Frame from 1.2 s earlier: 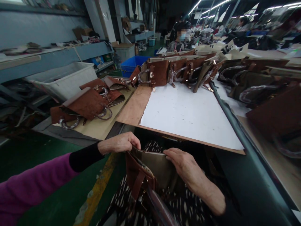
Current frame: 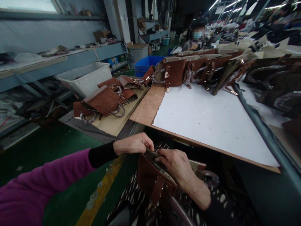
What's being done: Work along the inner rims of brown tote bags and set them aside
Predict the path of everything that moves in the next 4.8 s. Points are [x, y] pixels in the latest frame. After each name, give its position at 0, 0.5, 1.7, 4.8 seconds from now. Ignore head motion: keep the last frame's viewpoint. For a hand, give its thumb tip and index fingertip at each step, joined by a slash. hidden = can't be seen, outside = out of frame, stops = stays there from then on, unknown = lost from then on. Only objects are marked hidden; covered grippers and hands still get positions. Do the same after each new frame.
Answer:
brown tote bag with olive lining: [159, 177] [159, 181] [168, 180] [184, 176]
left hand: [141, 154]/[152, 158] [141, 156]/[151, 159] [150, 156]/[148, 159] [168, 198]/[152, 152]
right hand: [160, 157]/[159, 161] [156, 154]/[154, 160] [199, 170]/[194, 178] [189, 144]/[185, 144]

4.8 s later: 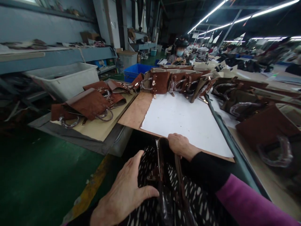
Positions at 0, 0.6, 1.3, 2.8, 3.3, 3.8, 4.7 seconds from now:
brown tote bag with olive lining: [168, 173] [164, 181] [159, 173] [153, 166] [152, 165] [151, 164] [155, 174]
left hand: [155, 191]/[141, 152] [136, 168]/[141, 162] [155, 140]/[152, 145] [99, 157]/[98, 161] [91, 159]/[88, 169] [97, 156]/[97, 157] [135, 154]/[136, 154]
right hand: [172, 143]/[169, 144] [179, 164]/[175, 164] [170, 155]/[167, 157] [164, 156]/[164, 157] unknown

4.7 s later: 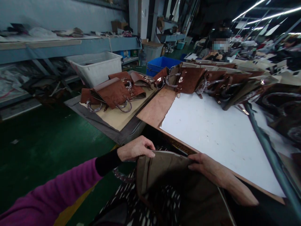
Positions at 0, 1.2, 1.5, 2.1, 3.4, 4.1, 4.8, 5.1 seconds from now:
brown tote bag with olive lining: [174, 185] [177, 189] [179, 187] [175, 183] [172, 184] [170, 185] [170, 187] [171, 191]
left hand: [155, 157]/[155, 157] [172, 154]/[172, 156] [173, 155]/[173, 157] [170, 153]/[169, 154] [174, 152]/[169, 157] [166, 155]/[160, 157] [155, 157]/[149, 160] [158, 157]/[151, 160]
right hand: [191, 168]/[188, 171] [190, 168]/[189, 170] [189, 160]/[187, 162] [181, 155]/[177, 159] [176, 152]/[174, 156] [172, 152]/[168, 154] [169, 152]/[168, 158] [162, 152]/[164, 159]

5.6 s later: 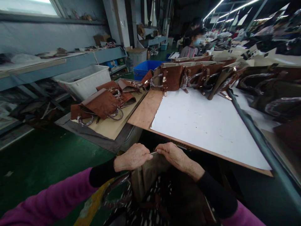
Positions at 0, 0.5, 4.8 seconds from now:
brown tote bag with olive lining: [222, 80] [222, 80] [214, 68]
right hand: [158, 151]/[156, 156] [159, 155]/[156, 158] [210, 77]/[209, 78]

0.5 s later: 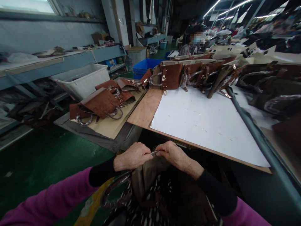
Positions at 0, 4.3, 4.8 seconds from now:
brown tote bag with olive lining: [222, 78] [214, 67] [224, 60]
right hand: [159, 154]/[156, 157] [210, 75]/[209, 76] [242, 71]/[243, 74]

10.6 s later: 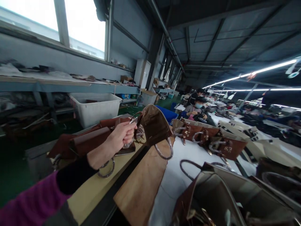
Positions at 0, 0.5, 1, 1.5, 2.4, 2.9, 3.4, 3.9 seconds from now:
brown tote bag with olive lining: [154, 126] [114, 206] [98, 213] hidden hidden outside outside outside
left hand: [138, 125]/[135, 130] outside unknown

